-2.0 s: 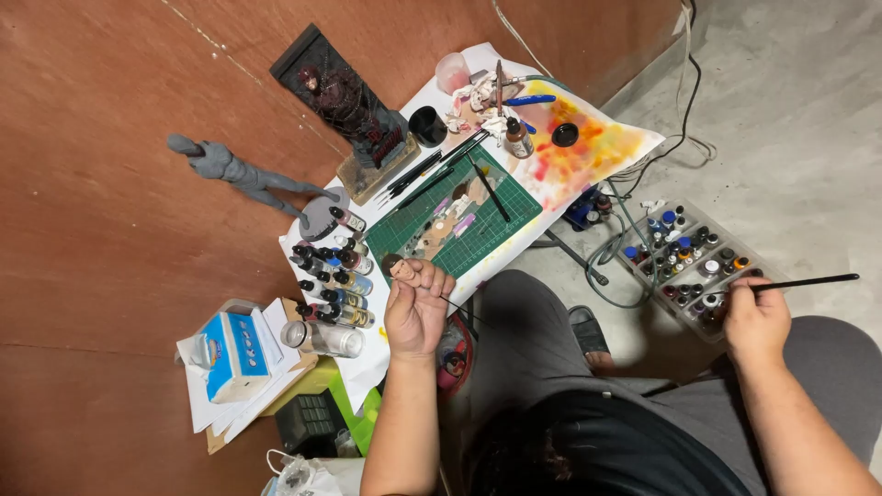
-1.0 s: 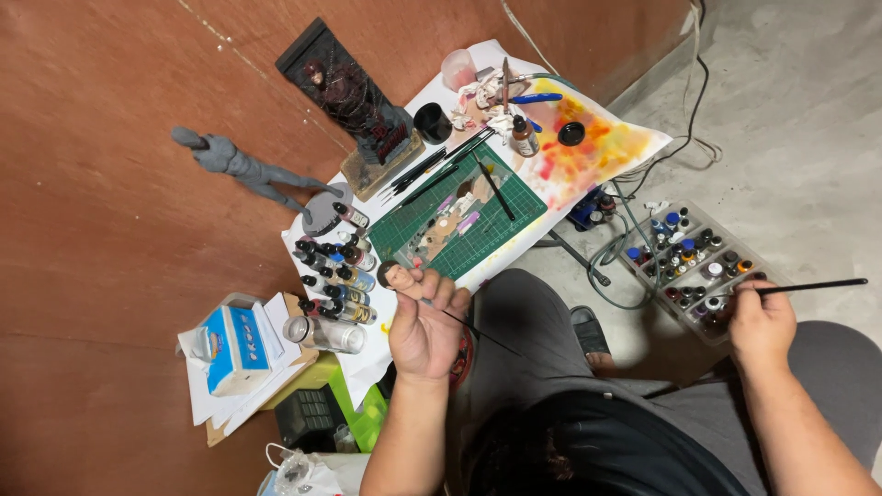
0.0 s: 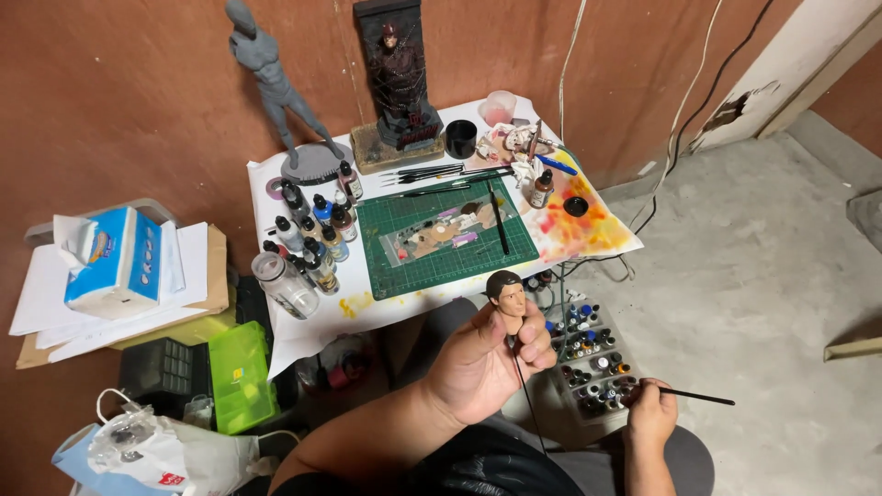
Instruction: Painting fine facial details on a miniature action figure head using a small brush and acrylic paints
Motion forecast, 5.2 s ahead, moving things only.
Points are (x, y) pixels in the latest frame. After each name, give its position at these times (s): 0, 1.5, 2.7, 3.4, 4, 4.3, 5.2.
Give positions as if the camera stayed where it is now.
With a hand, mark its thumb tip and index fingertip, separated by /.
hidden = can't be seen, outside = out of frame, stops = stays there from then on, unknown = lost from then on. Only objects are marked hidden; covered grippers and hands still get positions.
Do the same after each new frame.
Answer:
miniature figure head on a thin rod: (507, 295) (502, 290) (549, 342) stops
long black fine-tip paintbrush: (681, 393) (679, 392) (744, 424) (711, 444) (701, 441) stops
left hand: (501, 318)/(520, 312) (495, 311)/(524, 311) (534, 360)/(567, 368) (544, 358)/(567, 373) (541, 360)/(560, 371) stops
right hand: (649, 387)/(643, 383) (648, 386)/(642, 383) (665, 392)/(658, 385) (625, 379)/(621, 382) (615, 376)/(611, 379) (613, 376)/(609, 383) (608, 372)/(605, 379)

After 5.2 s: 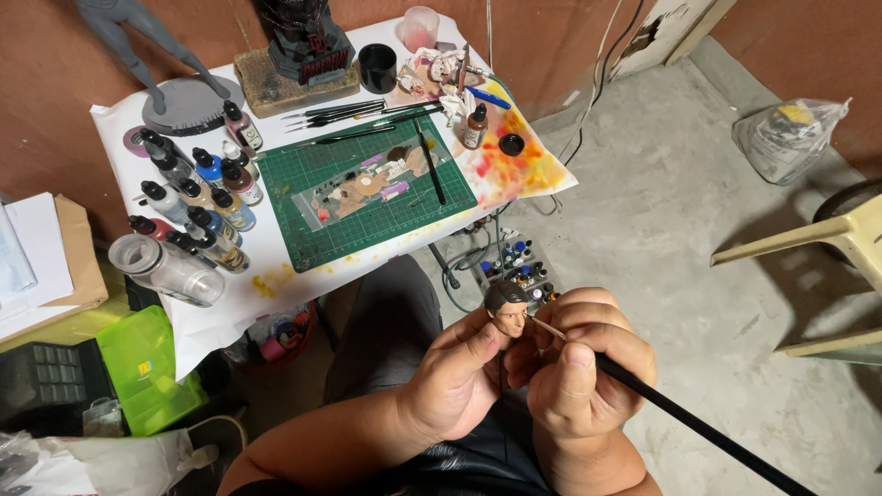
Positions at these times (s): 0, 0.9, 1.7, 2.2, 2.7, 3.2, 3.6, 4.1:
miniature figure head on a thin rod: (507, 310) (507, 310) (506, 309) (506, 308) (458, 284) (290, 251) (274, 253) (275, 253)
long black fine-tip paintbrush: (673, 408) (671, 406) (667, 407) (666, 407) (689, 330) (593, 150) (561, 142) (552, 142)
left hand: (497, 330)/(516, 340) (497, 331)/(514, 339) (496, 328)/(512, 339) (494, 327)/(512, 340) (448, 311)/(469, 306) (304, 260)/(307, 282) (272, 264)/(287, 278) (275, 266)/(289, 273)
right hand: (578, 344)/(572, 347) (576, 343)/(570, 346) (574, 341)/(570, 343) (576, 340)/(567, 342) (620, 279)/(618, 289) (555, 148)/(559, 144) (529, 142)/(530, 140) (524, 141)/(524, 140)

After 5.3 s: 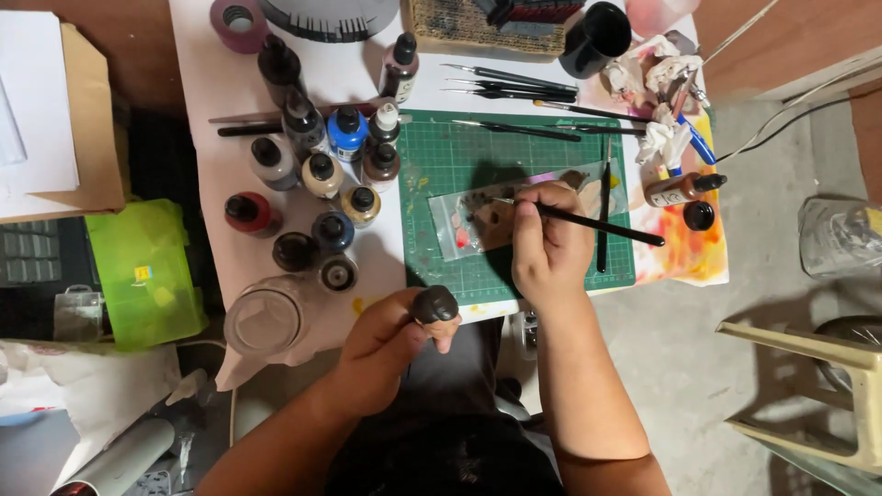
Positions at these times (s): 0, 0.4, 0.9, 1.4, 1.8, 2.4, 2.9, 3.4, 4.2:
miniature figure head on a thin rod: (436, 311) (434, 310) (433, 308) (435, 308) (435, 309) (523, 383) outside outside outside
long black fine-tip paintbrush: (576, 219) (566, 217) (567, 212) (573, 213) (574, 213) (798, 450) outside outside outside
left hand: (419, 328)/(442, 333) (416, 323)/(439, 343) (416, 321)/(440, 341) (418, 323)/(440, 341) (420, 325)/(440, 341) (517, 429)/(505, 426) outside outside outside
right hand: (530, 204)/(525, 198) (520, 205)/(514, 202) (520, 201)/(516, 198) (527, 199)/(524, 192) (527, 202)/(525, 194) (718, 428)/(712, 402) outside outside outside

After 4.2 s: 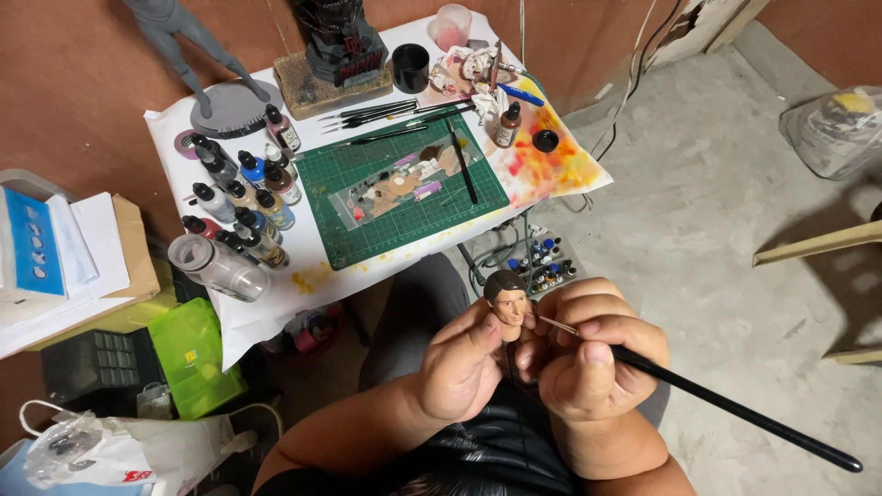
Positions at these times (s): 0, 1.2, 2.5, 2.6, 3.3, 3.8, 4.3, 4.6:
long black fine-tip paintbrush: (693, 390) (646, 418) (692, 390) (692, 392) (689, 397) stops
left hand: (495, 323)/(519, 327) (496, 322)/(523, 296) (493, 326)/(515, 333) (494, 326)/(516, 333) (493, 331)/(518, 325) stops
right hand: (601, 342)/(591, 334) (552, 370)/(548, 363) (590, 336)/(583, 330) (587, 336)/(582, 329) (584, 339)/(582, 332) stops

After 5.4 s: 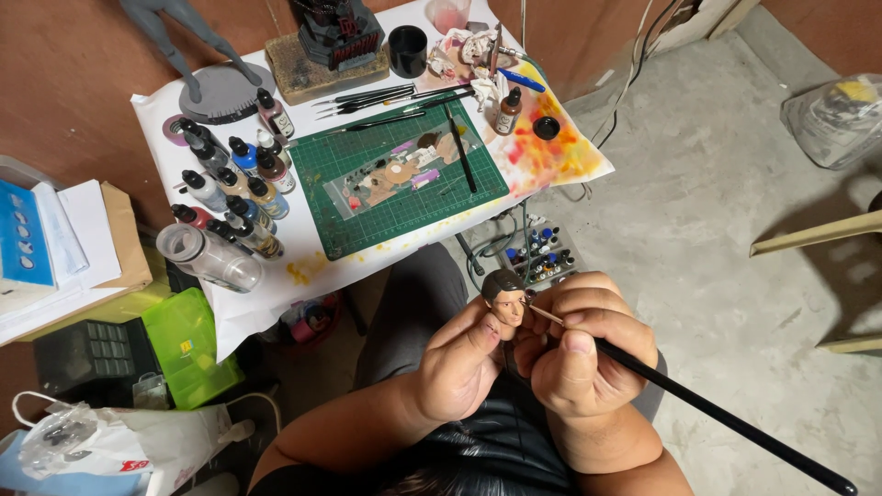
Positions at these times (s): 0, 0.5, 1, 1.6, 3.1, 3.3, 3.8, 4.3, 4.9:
long black fine-tip paintbrush: (692, 398) (689, 394) (688, 393) (687, 393) (703, 406) (704, 405) (652, 424) (583, 429) (581, 430)
left hand: (488, 322)/(516, 314) (490, 322)/(516, 303) (490, 323)/(515, 299) (490, 322)/(517, 307) (487, 331)/(525, 334) (498, 327)/(529, 331) (501, 320)/(515, 321) (499, 319)/(519, 324) (500, 321)/(524, 323)
right hand: (579, 332)/(576, 325) (578, 330)/(574, 326) (578, 329)/(574, 325) (577, 328)/(575, 324) (607, 359)/(599, 346) (609, 355)/(603, 344) (573, 357)/(577, 354) (533, 386)/(547, 366) (529, 387)/(544, 366)

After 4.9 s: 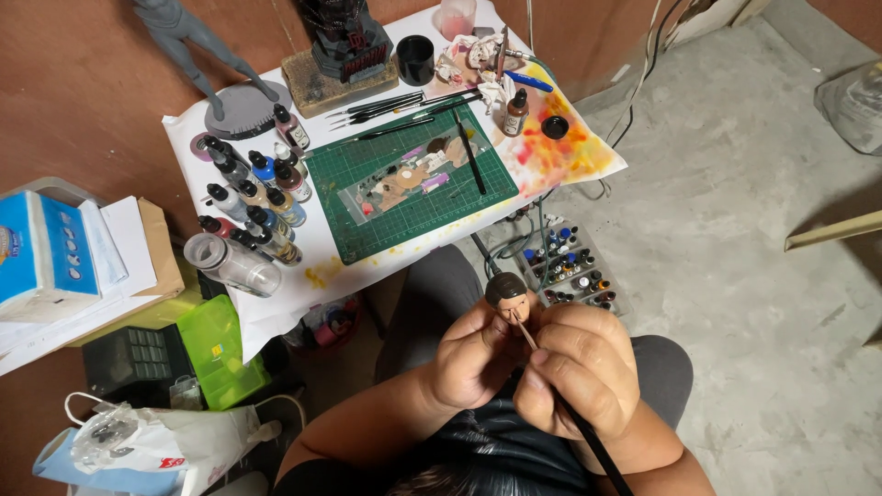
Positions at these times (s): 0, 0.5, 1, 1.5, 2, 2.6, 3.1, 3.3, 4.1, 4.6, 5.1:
long black fine-tip paintbrush: (582, 422) (579, 419) (578, 418) (579, 419) (577, 418) (575, 419) (581, 421) (580, 421) (578, 419) (656, 426) (677, 421)
left hand: (504, 318)/(529, 319) (503, 316)/(524, 322) (504, 318)/(518, 326) (504, 318)/(521, 324) (504, 317)/(525, 323) (502, 318)/(527, 316) (503, 320)/(525, 318) (503, 319)/(524, 325) (502, 318)/(528, 316) (500, 316)/(506, 331) (504, 311)/(510, 325)
right hand: (530, 380)/(546, 360) (529, 373)/(545, 360) (527, 372)/(543, 358) (527, 372)/(544, 358) (526, 372)/(543, 358) (526, 372)/(543, 358) (531, 376)/(547, 363) (529, 376)/(543, 360) (526, 372)/(544, 358) (579, 370)/(578, 363) (582, 356)/(582, 350)

